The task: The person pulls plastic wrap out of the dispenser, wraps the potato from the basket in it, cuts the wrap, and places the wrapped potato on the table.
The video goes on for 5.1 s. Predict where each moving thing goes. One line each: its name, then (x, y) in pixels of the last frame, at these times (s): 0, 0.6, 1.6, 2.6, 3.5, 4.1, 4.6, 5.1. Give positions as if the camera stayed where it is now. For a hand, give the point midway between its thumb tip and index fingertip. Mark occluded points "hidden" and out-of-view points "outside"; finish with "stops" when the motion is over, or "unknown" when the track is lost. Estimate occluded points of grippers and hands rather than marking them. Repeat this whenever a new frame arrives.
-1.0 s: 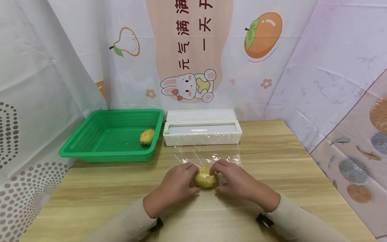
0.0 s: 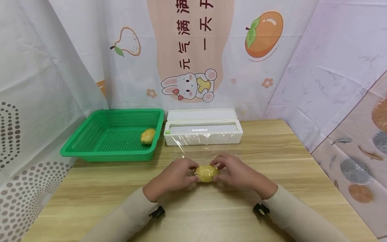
yellow potato: (206, 173) (206, 168) (206, 162) (205, 158) stops
clear plastic wrap sheet: (206, 158) (206, 155) (206, 152) (205, 150) (204, 151) (198, 152) (179, 152) (179, 152)
left hand: (199, 176) (198, 169) (194, 156) (193, 152) (190, 149) (177, 144) (167, 138) (166, 134)
right hand: (210, 175) (211, 167) (211, 157) (210, 152) (210, 151) (193, 140) (175, 133) (167, 132)

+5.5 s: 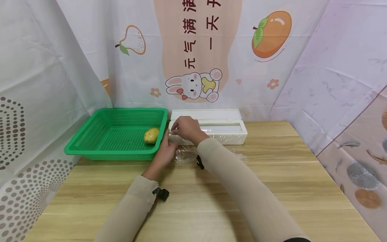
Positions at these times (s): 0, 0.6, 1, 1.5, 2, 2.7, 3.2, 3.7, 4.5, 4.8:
green sliding cutter tab: (172, 132) (174, 132) (175, 132) (175, 132) (179, 132) (194, 132) (202, 131) (207, 131) (226, 132) (228, 131)
right hand: (169, 133) (172, 133) (173, 133) (174, 134) (177, 133) (192, 134) (201, 133) (205, 133) (225, 133) (229, 133)

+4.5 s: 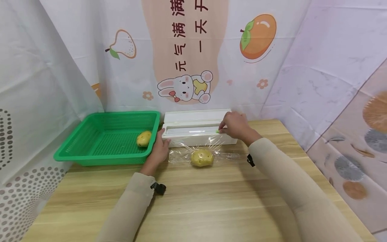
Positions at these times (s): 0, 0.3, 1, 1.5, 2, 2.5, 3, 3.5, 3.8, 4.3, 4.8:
green sliding cutter tab: (218, 132) (221, 132) (232, 131) (233, 131) (234, 131) (236, 130) (237, 131) (237, 131) hidden hidden hidden
left hand: (164, 133) (164, 133) (164, 133) (164, 133) (164, 133) (164, 133) (164, 134) (166, 133) (168, 138) (167, 141) (167, 146)
right hand: (218, 133) (221, 133) (233, 132) (234, 132) (236, 132) (238, 131) (229, 135) (232, 135) (233, 137) (236, 139) (237, 146)

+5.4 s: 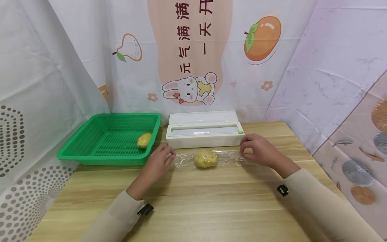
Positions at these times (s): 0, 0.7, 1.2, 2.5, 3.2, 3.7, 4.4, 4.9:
yellow potato: (206, 159) (206, 160) (205, 161) (205, 155) (205, 155) (205, 156) (207, 162) (207, 168)
clear plastic wrap sheet: (207, 158) (206, 160) (206, 161) (205, 155) (199, 156) (200, 157) (211, 166) (210, 174)
left hand: (172, 157) (173, 166) (175, 169) (190, 161) (202, 166) (203, 166) (203, 170) (200, 172)
right hand: (242, 155) (238, 163) (237, 165) (221, 150) (209, 151) (209, 154) (213, 164) (213, 171)

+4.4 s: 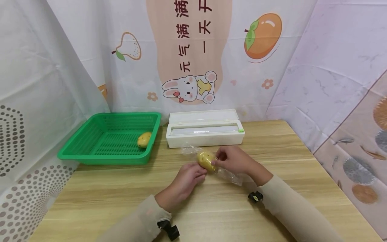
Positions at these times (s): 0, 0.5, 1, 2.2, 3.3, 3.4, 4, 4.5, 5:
yellow potato: (207, 161) (207, 167) (205, 170) (204, 173) (204, 171) (204, 171) (204, 171) (204, 173) (205, 175)
clear plastic wrap sheet: (211, 165) (210, 173) (207, 179) (206, 182) (206, 176) (206, 173) (205, 168) stops
left hand: (204, 169) (200, 171) (199, 172) (196, 177) (202, 181) stops
right hand: (213, 163) (214, 170) (212, 175) (213, 182) (211, 180) (210, 180) (209, 182) (208, 181) (211, 178)

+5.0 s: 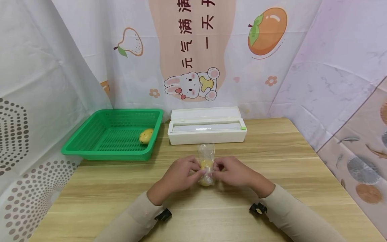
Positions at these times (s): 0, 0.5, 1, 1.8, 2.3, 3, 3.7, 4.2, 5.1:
left hand: (201, 177) (200, 175) (203, 174) (203, 173) (202, 172) (203, 176) (195, 172) (191, 169) (193, 172)
right hand: (213, 176) (210, 173) (211, 171) (204, 171) (205, 170) (207, 170) (213, 166) stops

